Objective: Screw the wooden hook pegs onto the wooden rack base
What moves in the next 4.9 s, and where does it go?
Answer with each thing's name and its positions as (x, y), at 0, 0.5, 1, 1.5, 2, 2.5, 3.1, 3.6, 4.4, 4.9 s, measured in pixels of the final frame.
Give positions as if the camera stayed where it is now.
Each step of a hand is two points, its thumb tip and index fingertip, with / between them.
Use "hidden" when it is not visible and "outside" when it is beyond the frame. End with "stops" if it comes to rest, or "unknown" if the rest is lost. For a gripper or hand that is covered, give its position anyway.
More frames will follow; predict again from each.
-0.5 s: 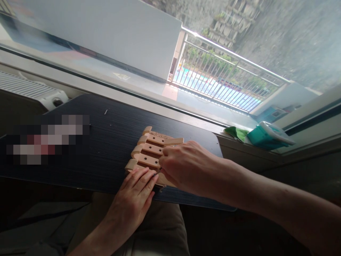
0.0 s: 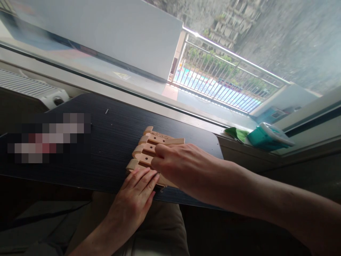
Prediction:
right hand: (163, 167)/(153, 170) (164, 166)/(162, 174) (161, 163)/(158, 171) (164, 163)/(159, 170) (169, 162)/(167, 172) (167, 164)/(171, 176) (168, 163)/(169, 174) (167, 165)/(164, 173) (165, 162)/(162, 170) (163, 163)/(158, 169)

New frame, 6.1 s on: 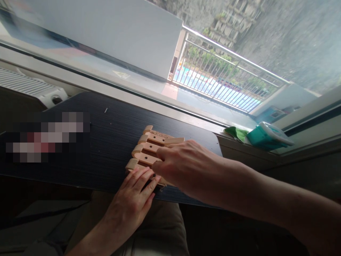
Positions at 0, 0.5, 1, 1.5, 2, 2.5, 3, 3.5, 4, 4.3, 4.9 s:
right hand: (166, 163)/(165, 172) (166, 163)/(161, 172) (165, 165)/(166, 174) (164, 167)/(165, 177) (166, 167)/(165, 171) (164, 165)/(166, 173) (174, 167)/(171, 175) (168, 162)/(166, 167) (170, 167)/(171, 176) (168, 163)/(165, 166) (167, 160)/(167, 170)

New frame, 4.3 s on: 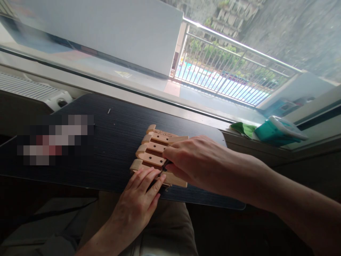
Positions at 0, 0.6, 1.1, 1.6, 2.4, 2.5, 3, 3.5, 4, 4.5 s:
right hand: (172, 165)/(169, 168) (171, 161)/(172, 171) (174, 166)/(170, 179) (167, 163)/(169, 168) (170, 163)/(171, 167) (171, 163)/(171, 167) (170, 164)/(170, 171) (174, 166)/(164, 172) (169, 162)/(165, 169) (171, 164)/(167, 176)

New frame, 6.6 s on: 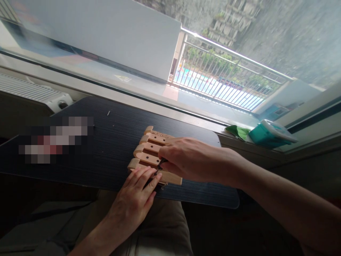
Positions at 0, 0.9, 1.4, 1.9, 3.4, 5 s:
right hand: (162, 162)/(162, 166) (167, 163)/(171, 171) (167, 159)/(166, 165) (170, 162)/(160, 163) (163, 164)/(169, 168) (166, 164)/(172, 171)

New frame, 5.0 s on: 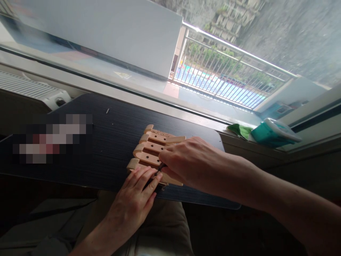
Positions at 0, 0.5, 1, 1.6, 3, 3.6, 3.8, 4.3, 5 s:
small black-handled screwdriver: (162, 166) (161, 164) (160, 162) (172, 122) (177, 124) stops
left hand: (152, 188)/(162, 175) (152, 188)/(162, 177) (149, 182)/(162, 175) (164, 145)/(173, 139) (165, 146)/(175, 140) stops

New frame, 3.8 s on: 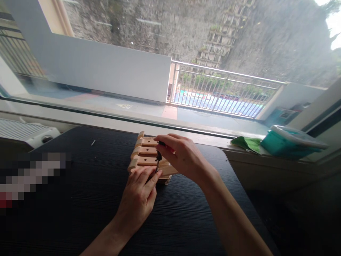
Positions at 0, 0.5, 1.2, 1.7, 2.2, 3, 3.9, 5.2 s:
right hand: (158, 147)/(153, 143) (157, 146)/(151, 147) (156, 147)/(148, 145) (160, 146)/(154, 148) (159, 142)/(158, 144) (155, 147)/(160, 146) (157, 146)/(159, 149) (155, 151)/(149, 149)

